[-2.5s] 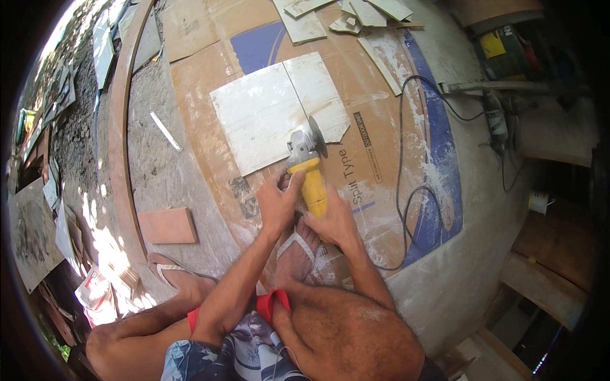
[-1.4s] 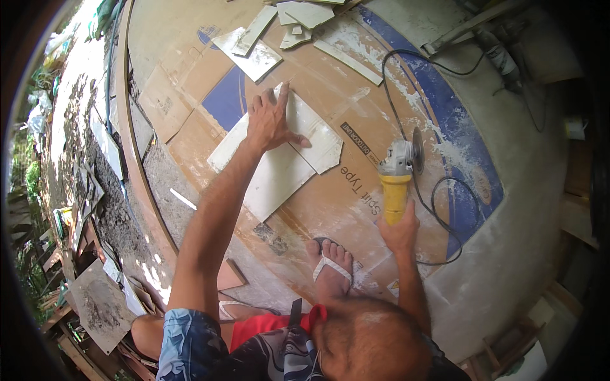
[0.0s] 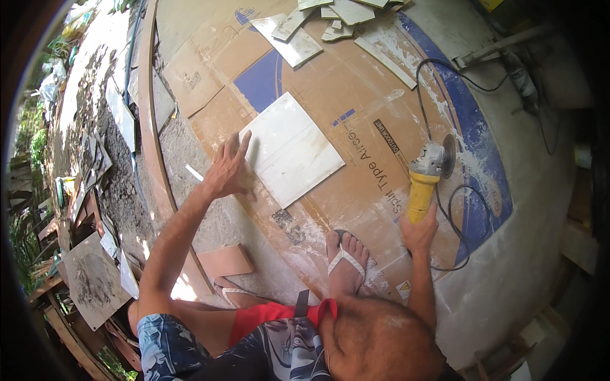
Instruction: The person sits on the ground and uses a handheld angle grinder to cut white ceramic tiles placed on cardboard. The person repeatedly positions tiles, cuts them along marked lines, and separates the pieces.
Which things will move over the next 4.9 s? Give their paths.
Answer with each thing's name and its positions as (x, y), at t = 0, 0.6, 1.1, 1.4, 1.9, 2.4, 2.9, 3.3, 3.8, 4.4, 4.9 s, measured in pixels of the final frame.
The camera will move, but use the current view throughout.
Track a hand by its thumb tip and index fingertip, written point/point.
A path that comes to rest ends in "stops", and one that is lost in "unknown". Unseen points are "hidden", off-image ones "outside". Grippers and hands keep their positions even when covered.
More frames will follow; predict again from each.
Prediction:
yellow angle grinder: (425, 179) (432, 178) (430, 177) (401, 164) (322, 101) stops
large white ceramic tile: (289, 150) (333, 161) (324, 147) (311, 134) (304, 135) stops
left hand: (249, 195)/(245, 131) (327, 221)/(292, 179) (350, 186)/(313, 140) (337, 169)/(300, 126) (313, 97)/(307, 100) stops
right hand: (403, 212)/(422, 204) (408, 210)/(428, 199) (408, 211)/(426, 201) (387, 202)/(405, 188) (322, 144)/(341, 127) stops

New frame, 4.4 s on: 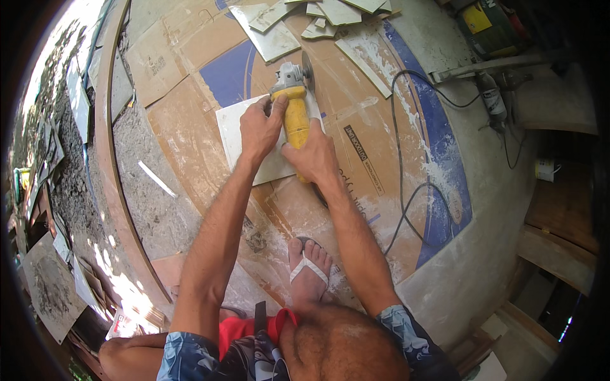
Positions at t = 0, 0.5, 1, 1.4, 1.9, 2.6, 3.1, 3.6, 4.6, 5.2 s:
yellow angle grinder: (293, 100) (293, 102) (294, 105) (295, 109) (297, 113) (298, 119) (298, 120) (300, 125) (302, 133) (303, 137)
left hand: (285, 95)/(274, 100) (287, 97)/(274, 102) (287, 101)/(275, 106) (288, 105)/(275, 107) (289, 109)/(278, 112) (291, 115)/(279, 118) (291, 116)/(278, 118) (292, 121)/(278, 122) (294, 130)/(281, 131) (295, 135)/(281, 135)
right hand: (286, 146)/(307, 131) (287, 148)/(308, 133) (289, 151)/(309, 135) (289, 154)/(309, 139) (290, 159)/(311, 145) (292, 165)/(312, 151) (292, 165)/(313, 149) (293, 170)/(314, 155) (295, 179)/(316, 164) (297, 185)/(318, 167)

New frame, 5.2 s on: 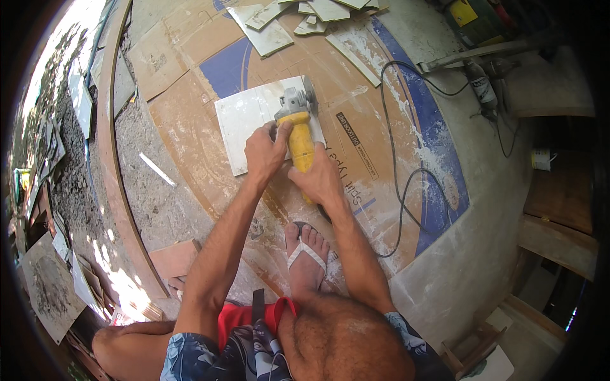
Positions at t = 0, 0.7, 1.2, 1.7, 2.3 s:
yellow angle grinder: (297, 126) (300, 133) stops
left hand: (290, 122)/(277, 125) (291, 129)/(279, 134) stops
right hand: (292, 171)/(313, 154) (295, 178)/(314, 160) (297, 181)/(315, 164) stops

